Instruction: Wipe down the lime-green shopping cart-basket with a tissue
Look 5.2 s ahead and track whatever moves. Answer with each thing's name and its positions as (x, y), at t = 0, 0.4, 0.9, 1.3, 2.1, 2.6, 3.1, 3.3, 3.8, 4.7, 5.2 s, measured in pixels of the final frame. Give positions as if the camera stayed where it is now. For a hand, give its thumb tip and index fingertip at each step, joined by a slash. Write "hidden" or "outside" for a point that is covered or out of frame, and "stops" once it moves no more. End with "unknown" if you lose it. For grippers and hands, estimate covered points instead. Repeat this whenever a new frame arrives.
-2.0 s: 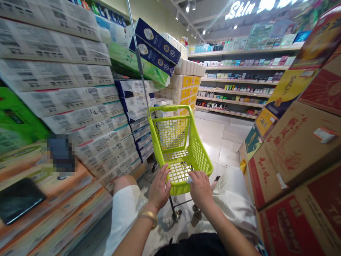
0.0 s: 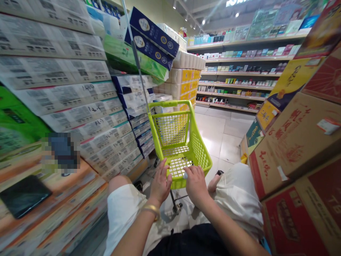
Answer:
small white tissue: (185, 176) (187, 175) (179, 179) (179, 179) (176, 183) (184, 178) (192, 173) (182, 173) (191, 172) (174, 178) (176, 179)
right hand: (188, 176)/(182, 170) (191, 176)/(184, 171) (183, 180)/(176, 174) (182, 179)/(176, 174) (180, 185)/(172, 177) (187, 180)/(181, 174) (190, 174)/(191, 166) (183, 176)/(179, 170) (191, 171)/(189, 167) (177, 181)/(174, 176) (180, 180)/(176, 175)

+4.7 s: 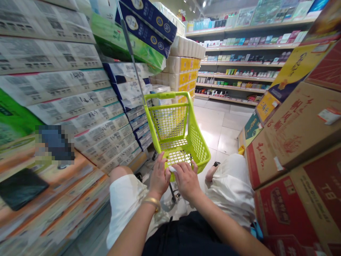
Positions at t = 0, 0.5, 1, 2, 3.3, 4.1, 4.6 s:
small white tissue: (172, 169) (174, 170) (191, 162) (188, 163) (191, 163) (184, 166) (196, 161)
right hand: (175, 172)/(171, 167) (178, 172)/(174, 167) (193, 163)/(190, 160) (191, 163)/(187, 162) (194, 164)/(191, 162) (186, 167)/(183, 165) (199, 162)/(196, 161)

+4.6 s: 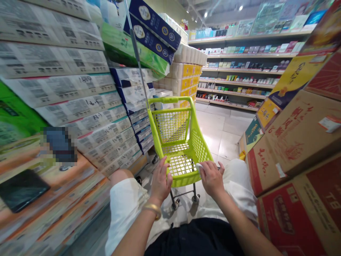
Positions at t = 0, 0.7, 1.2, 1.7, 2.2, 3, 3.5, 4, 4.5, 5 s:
lime-green shopping cart: (179, 141) (180, 144) (182, 142) (186, 142) (188, 142) (185, 141) (184, 141) stops
small white tissue: (198, 166) (195, 175) (180, 174) (176, 174) (185, 162) (171, 178) (173, 176) (171, 174) (172, 170) (178, 166)
left hand: (169, 173)/(171, 166) (164, 176)/(167, 165) (149, 165)/(143, 154) (171, 167)/(176, 164) (183, 184)/(180, 173) (178, 179)/(173, 176) (177, 178)/(173, 176) (175, 178)/(171, 178) stops
right hand: (201, 167)/(198, 166) (199, 176)/(195, 174) (183, 177)/(179, 173) (180, 176)/(174, 173) (189, 163)/(183, 161) (175, 178)/(169, 175) (176, 176)/(171, 172) (174, 173)/(171, 173) (175, 169)/(173, 169) (178, 165)/(175, 166)

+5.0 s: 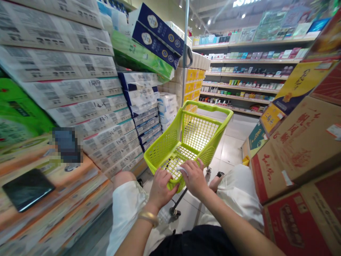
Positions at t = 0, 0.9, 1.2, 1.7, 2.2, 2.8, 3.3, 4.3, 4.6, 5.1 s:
small white tissue: (182, 170) (185, 163) (171, 180) (175, 176) (179, 170) (171, 180) (173, 175) (183, 164) (179, 164) (174, 168)
left hand: (177, 183)/(172, 182) (176, 183)/(171, 182) (176, 183)/(171, 182) (176, 183)/(171, 182) (175, 183)/(171, 182) (174, 182)/(170, 182) (173, 182)/(169, 182) (171, 181)/(167, 182) (169, 181)/(165, 182) (166, 181)/(162, 180)
right hand: (181, 170)/(179, 170) (186, 163)/(184, 163) (173, 180)/(171, 180) (177, 176)/(175, 176) (180, 171)/(178, 171) (174, 179)/(171, 178) (175, 175)/(174, 175) (183, 164)/(181, 164) (181, 165)/(179, 165) (175, 168)/(173, 169)

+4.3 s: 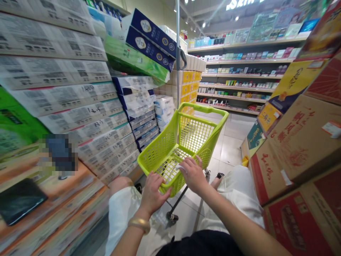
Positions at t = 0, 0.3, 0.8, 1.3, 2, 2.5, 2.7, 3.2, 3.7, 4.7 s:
small white tissue: (180, 167) (177, 168) (171, 172) (173, 167) (167, 173) (174, 164) (176, 162) (174, 163) (170, 165) (186, 155)
left hand: (169, 186)/(165, 187) (167, 186)/(162, 187) (164, 186)/(160, 186) (160, 185)/(156, 185) (160, 185)/(156, 185) (164, 182)/(166, 166) (174, 179)/(174, 165) (167, 177)/(168, 173) (164, 179)/(163, 175) (162, 179)/(161, 176)
right hand: (180, 167)/(178, 167) (178, 168)/(177, 168) (173, 172)/(171, 173) (175, 167)/(173, 167) (168, 173)/(168, 174) (175, 164)/(173, 165) (179, 161)/(177, 162) (176, 163)/(174, 163) (173, 165)/(170, 165) (188, 155)/(185, 156)

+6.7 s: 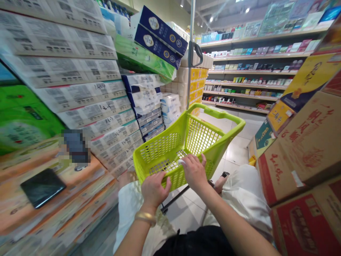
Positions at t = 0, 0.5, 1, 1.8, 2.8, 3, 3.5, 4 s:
small white tissue: (181, 161) (188, 158) (187, 158) (184, 158) (178, 164) (181, 159) (184, 159) (180, 162)
right hand: (183, 162)/(180, 162) (190, 157)/(187, 158) (190, 158)/(187, 158) (187, 159)/(184, 160) (181, 164)/(178, 164) (184, 160)/(181, 160) (186, 159)/(183, 160) (182, 163)/(179, 163)

